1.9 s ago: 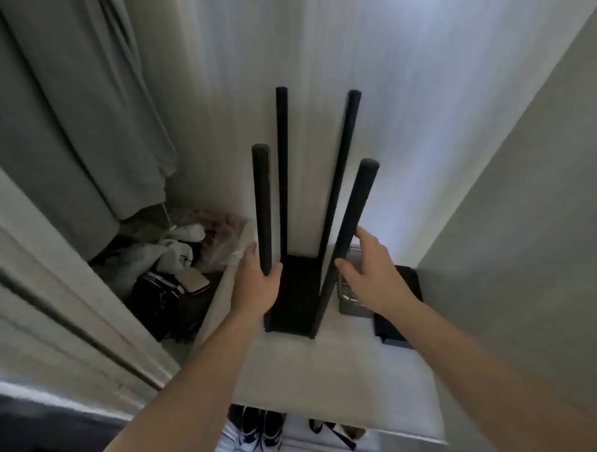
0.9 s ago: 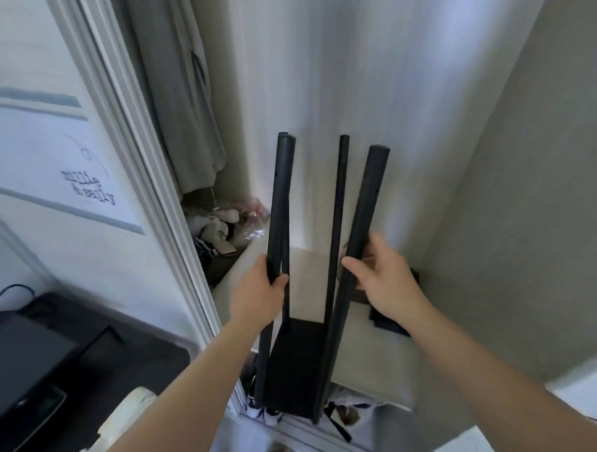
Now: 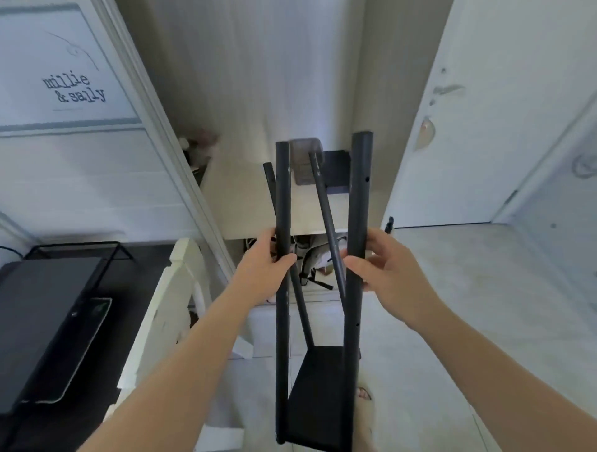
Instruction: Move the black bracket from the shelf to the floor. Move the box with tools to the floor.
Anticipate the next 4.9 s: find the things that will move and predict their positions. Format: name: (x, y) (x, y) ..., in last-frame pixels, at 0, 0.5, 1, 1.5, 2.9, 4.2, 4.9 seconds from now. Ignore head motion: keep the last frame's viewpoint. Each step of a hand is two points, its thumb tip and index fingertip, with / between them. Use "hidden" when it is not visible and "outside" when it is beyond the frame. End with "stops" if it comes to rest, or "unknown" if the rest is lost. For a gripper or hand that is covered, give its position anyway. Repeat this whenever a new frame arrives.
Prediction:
black four-legged bracket: (319, 373) outside outside outside (519, 385) (462, 423) (462, 423)
left hand: (295, 252)/(287, 234) (553, 392)/(549, 380) outside outside (490, 370)/(494, 369) (421, 343)/(401, 304) (295, 237)/(286, 219)
right hand: (345, 257)/(343, 239) (478, 424)/(491, 410) outside outside outside (454, 356)/(459, 312) (324, 231)/(330, 206)

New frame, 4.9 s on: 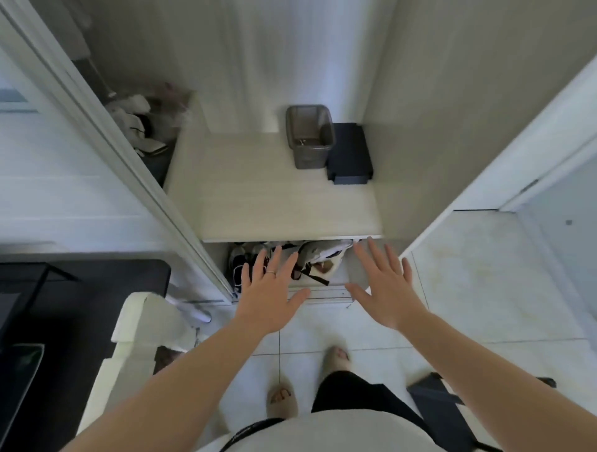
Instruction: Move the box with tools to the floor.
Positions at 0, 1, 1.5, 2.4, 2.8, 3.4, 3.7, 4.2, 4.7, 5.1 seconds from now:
translucent plastic box with tools: (310, 136) (309, 134) (304, 133) (332, 246) (410, 364) outside outside outside outside outside
left hand: (306, 287)/(292, 250) (298, 143)/(287, 150) (286, 148)/(283, 147) (295, 221)/(302, 217) (376, 306)/(387, 308) outside outside outside outside outside
right hand: (348, 279)/(358, 240) (328, 143)/(334, 147) (326, 145)/(327, 145) (382, 246)/(398, 241) (475, 390)/(478, 385) outside outside outside outside outside

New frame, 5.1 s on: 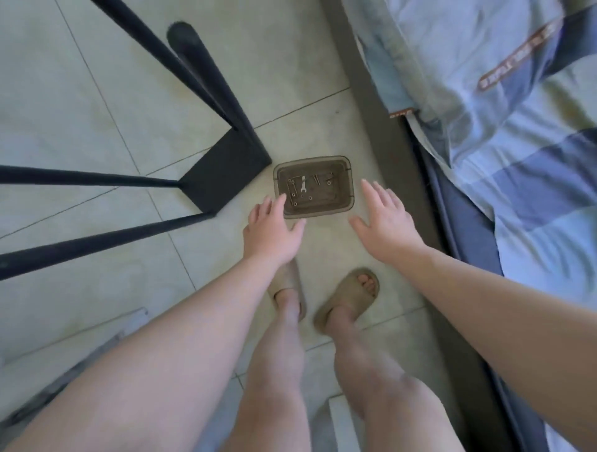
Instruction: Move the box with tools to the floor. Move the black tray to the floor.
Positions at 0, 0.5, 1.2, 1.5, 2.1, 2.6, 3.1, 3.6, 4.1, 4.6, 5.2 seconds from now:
left hand: (300, 218)/(280, 195) (200, 309)/(129, 190) unknown
right hand: (354, 215)/(365, 180) (332, 293)/(333, 132) unknown

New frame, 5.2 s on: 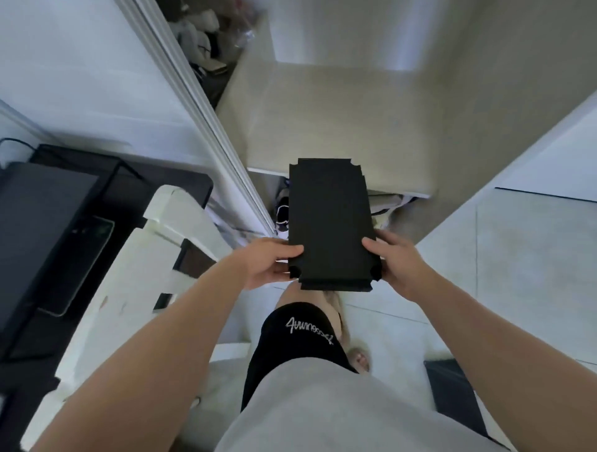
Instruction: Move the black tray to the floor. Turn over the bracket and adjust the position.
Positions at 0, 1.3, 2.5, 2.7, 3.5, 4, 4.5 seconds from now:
black four-legged bracket: (455, 393) (455, 393) (455, 393) (455, 393) (460, 419) (462, 418) (457, 395)
black notched tray: (331, 222) (338, 339) (394, 362) stops
second black notched tray: (334, 286) (330, 374) (390, 399) (389, 400) outside hidden hidden
left hand: (304, 251)/(309, 252) (326, 343)/(321, 349) (384, 376)/(378, 372) (382, 383)/(377, 379) (487, 431)/(476, 390) (503, 410)/(508, 404) (474, 404)/(475, 403)
right hand: (364, 239)/(359, 229) (349, 358)/(354, 351) (406, 387)/(406, 380) (406, 386)/(411, 382) outside outside outside

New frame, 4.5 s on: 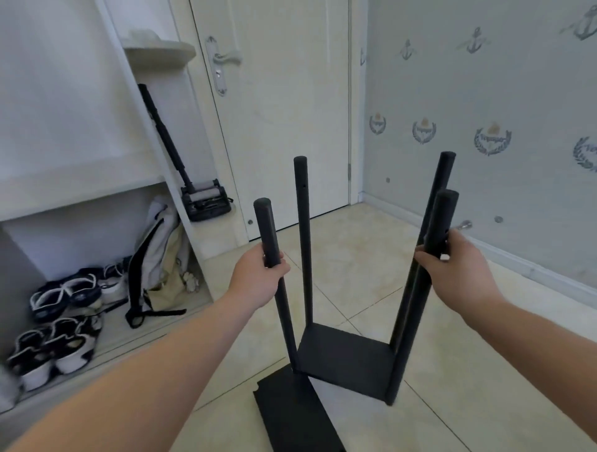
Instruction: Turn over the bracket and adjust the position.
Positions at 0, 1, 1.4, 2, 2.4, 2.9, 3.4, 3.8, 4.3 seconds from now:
black four-legged bracket: (345, 352) outside outside outside outside stops
black notched tray: (297, 415) (297, 415) (297, 415) (297, 415) (297, 415) (297, 415) (293, 423) (298, 415) (312, 400)
left hand: (285, 264)/(281, 259) outside outside outside outside outside (288, 447)/(278, 445) (283, 437)/(278, 426) (283, 425)/(282, 404)
right hand: (421, 248)/(423, 242) (88, 434)/(92, 413) (95, 436)/(99, 407) (123, 444)/(142, 397) outside/(226, 406) (292, 432)/(296, 393) (301, 420)/(314, 395) (312, 401)/(322, 385) (333, 408)/(335, 405)

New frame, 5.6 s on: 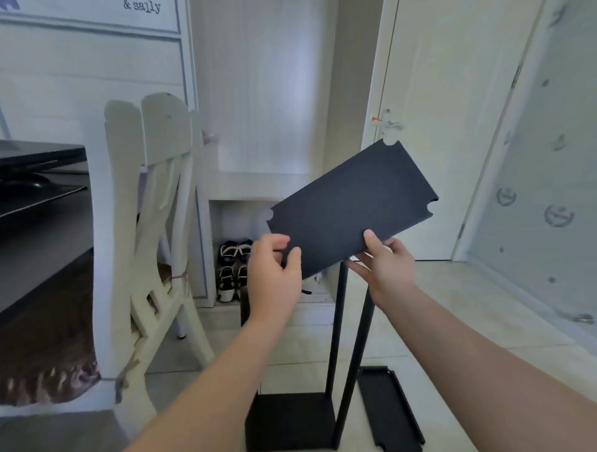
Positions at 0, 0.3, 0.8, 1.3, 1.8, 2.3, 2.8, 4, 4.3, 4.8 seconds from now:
black notched tray: (351, 207) (332, 229) (316, 248) (314, 262) (314, 262) (312, 270) (307, 268) (302, 284) (301, 299) (300, 327)
left hand: (295, 248)/(293, 240) (309, 271)/(311, 280) (300, 270)/(303, 277) (294, 275)/(293, 284) (291, 271)/(291, 283) (289, 277)/(290, 289) (286, 273)/(286, 284) (283, 296)/(279, 305) (281, 312)/(275, 322) (286, 344)/(284, 351)
right hand: (367, 234)/(379, 246) (341, 249)/(346, 256) (329, 268)/(325, 271) (336, 270)/(332, 279) (336, 267)/(335, 276) (335, 275)/(333, 285) (328, 271)/(328, 281) (320, 294)/(320, 301) (318, 309)/(317, 317) (318, 341)/(314, 346)

